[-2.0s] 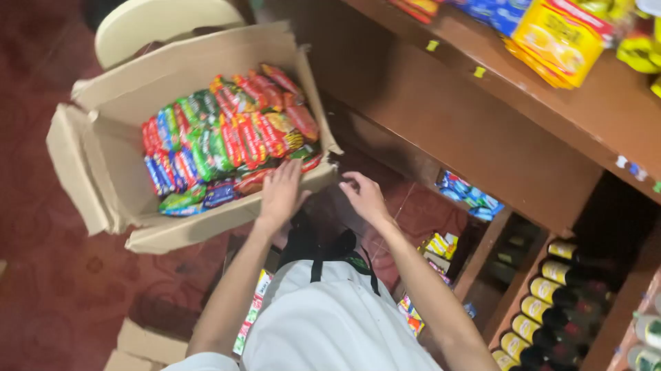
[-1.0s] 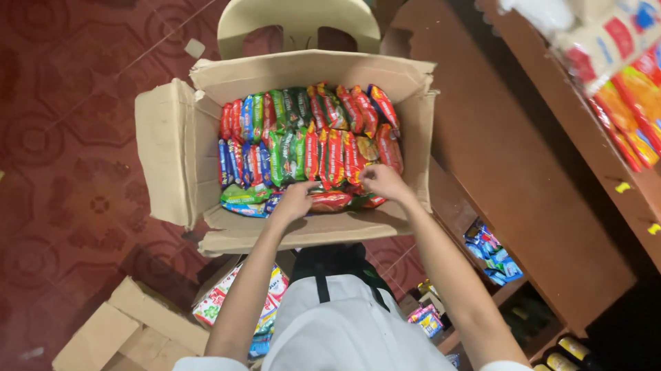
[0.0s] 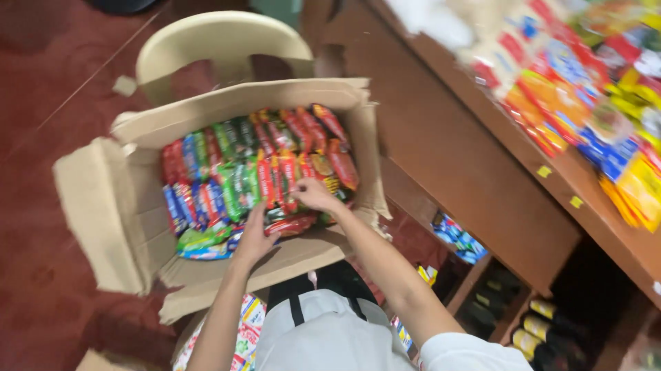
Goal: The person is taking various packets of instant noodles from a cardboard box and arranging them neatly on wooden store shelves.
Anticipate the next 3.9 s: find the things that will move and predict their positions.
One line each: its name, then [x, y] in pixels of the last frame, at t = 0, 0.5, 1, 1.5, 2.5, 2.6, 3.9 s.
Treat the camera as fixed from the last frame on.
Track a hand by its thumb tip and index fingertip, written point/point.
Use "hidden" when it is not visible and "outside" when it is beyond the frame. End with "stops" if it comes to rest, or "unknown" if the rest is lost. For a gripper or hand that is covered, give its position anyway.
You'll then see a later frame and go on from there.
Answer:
green and red Xtra Big noodle packet: [289, 181] [314, 189] [347, 212] [354, 218] [285, 196] [273, 198] [380, 232]
left hand: [278, 231]/[266, 201] [268, 191]/[261, 184] [301, 190]/[302, 184] [314, 209]/[311, 185] [278, 211]/[267, 196] [267, 211]/[256, 198] [330, 197]/[336, 197]
right hand: [292, 195]/[299, 195] [325, 192]/[331, 186] [343, 203]/[342, 187] [340, 207]/[340, 192] [315, 200]/[316, 184] [320, 192]/[323, 181] [382, 212]/[383, 203]

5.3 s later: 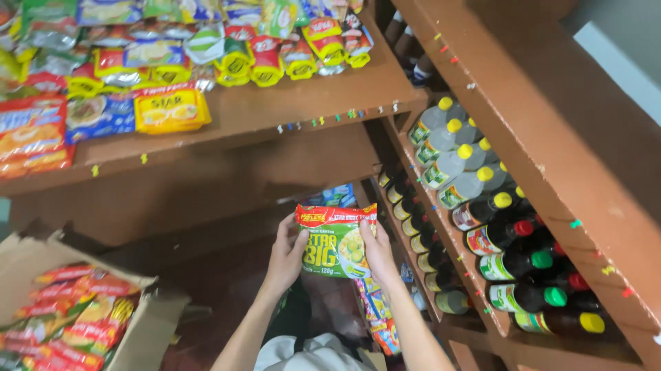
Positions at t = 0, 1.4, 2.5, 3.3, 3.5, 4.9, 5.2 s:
green and red Xtra Big noodle packet: [336, 242] [374, 109] [377, 99] [386, 82] stops
left hand: [306, 232]/[298, 214] [366, 109]/[354, 90] [364, 104]/[340, 82] [206, 212]/[215, 199] [147, 287]/[152, 273] outside outside
right hand: [364, 221]/[355, 219] [392, 80]/[398, 76] [369, 90]/[371, 74] [213, 207]/[197, 185] [145, 287]/[122, 272] [91, 364]/[75, 365] [90, 361]/outside

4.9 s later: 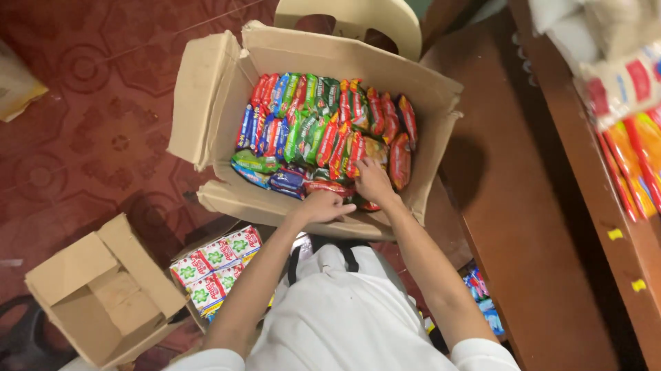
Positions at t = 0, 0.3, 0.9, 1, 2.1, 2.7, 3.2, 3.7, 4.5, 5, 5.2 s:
green and red Xtra Big noodle packet: [340, 150] [340, 150] [352, 154] [351, 158] [446, 188] [546, 365] outside outside outside outside outside
left hand: [353, 209]/[333, 215] [349, 229]/[341, 215] [337, 218]/[331, 207] [336, 218]/[329, 208] [403, 174]/[398, 167] [472, 335]/[489, 313] outside outside outside outside outside
right hand: [356, 178]/[353, 164] [356, 174]/[343, 155] [349, 185]/[347, 178] [350, 194]/[351, 190] [432, 187]/[469, 177] [526, 338]/[534, 334] outside outside outside outside outside

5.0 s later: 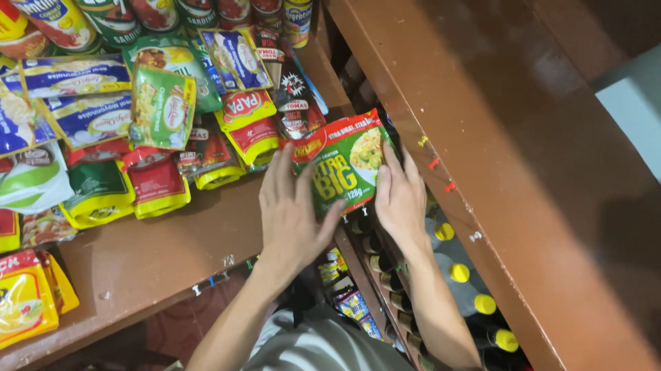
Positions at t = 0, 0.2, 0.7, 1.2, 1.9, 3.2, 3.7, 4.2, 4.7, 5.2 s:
green and red Xtra Big noodle packet: [344, 165] [345, 165] [342, 167] [350, 166] [363, 134] stops
green and red Xtra Big noodle packet: outside outside outside outside outside outside [146, 369] [152, 354] outside outside
left hand: [340, 204]/[309, 167] [361, 203]/[337, 156] [362, 203]/[338, 157] [332, 232]/[312, 185] outside outside outside outside outside outside
right hand: [383, 170]/[385, 146] [372, 174]/[378, 145] [370, 174]/[373, 143] [383, 198]/[375, 184] outside outside outside outside outside outside

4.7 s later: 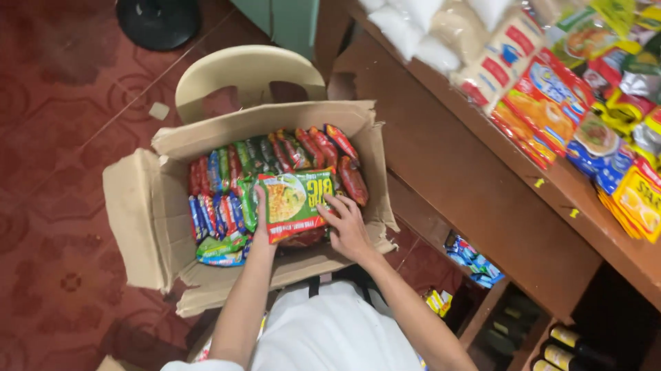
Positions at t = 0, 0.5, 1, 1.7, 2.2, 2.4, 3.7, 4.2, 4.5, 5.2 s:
green and red Xtra Big noodle packet: [297, 204] [329, 212] [406, 270] [602, 352] outside outside outside outside outside outside
left hand: [255, 186]/[292, 179] [277, 200]/[322, 188] [411, 258]/[409, 242] [572, 346]/[563, 315] outside outside outside outside outside outside
right hand: [335, 229]/[319, 208] [370, 202]/[351, 202] [445, 235]/[426, 243] outside/[583, 357] outside outside outside outside outside outside

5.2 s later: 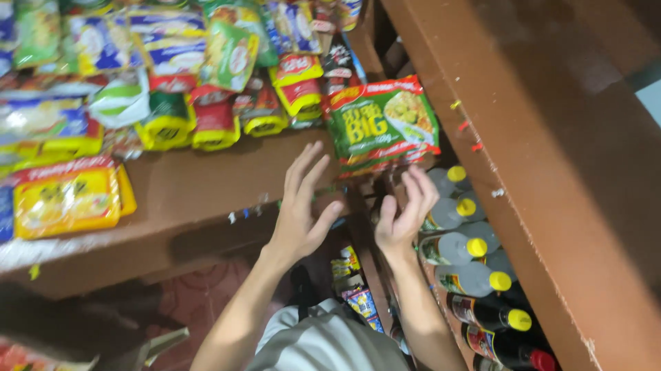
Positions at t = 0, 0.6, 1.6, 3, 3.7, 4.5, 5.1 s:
dark green Lucky Me noodle packet: hidden hidden hidden outside outside [139, 353] [205, 309]
left hand: [341, 203]/[326, 156] [224, 306]/[222, 279] outside outside outside [97, 355]/[101, 341] [164, 299]/[148, 273]
right hand: [388, 193]/[407, 172] [248, 331]/[244, 300] outside outside outside [170, 303]/[176, 303] [310, 270]/[304, 278]

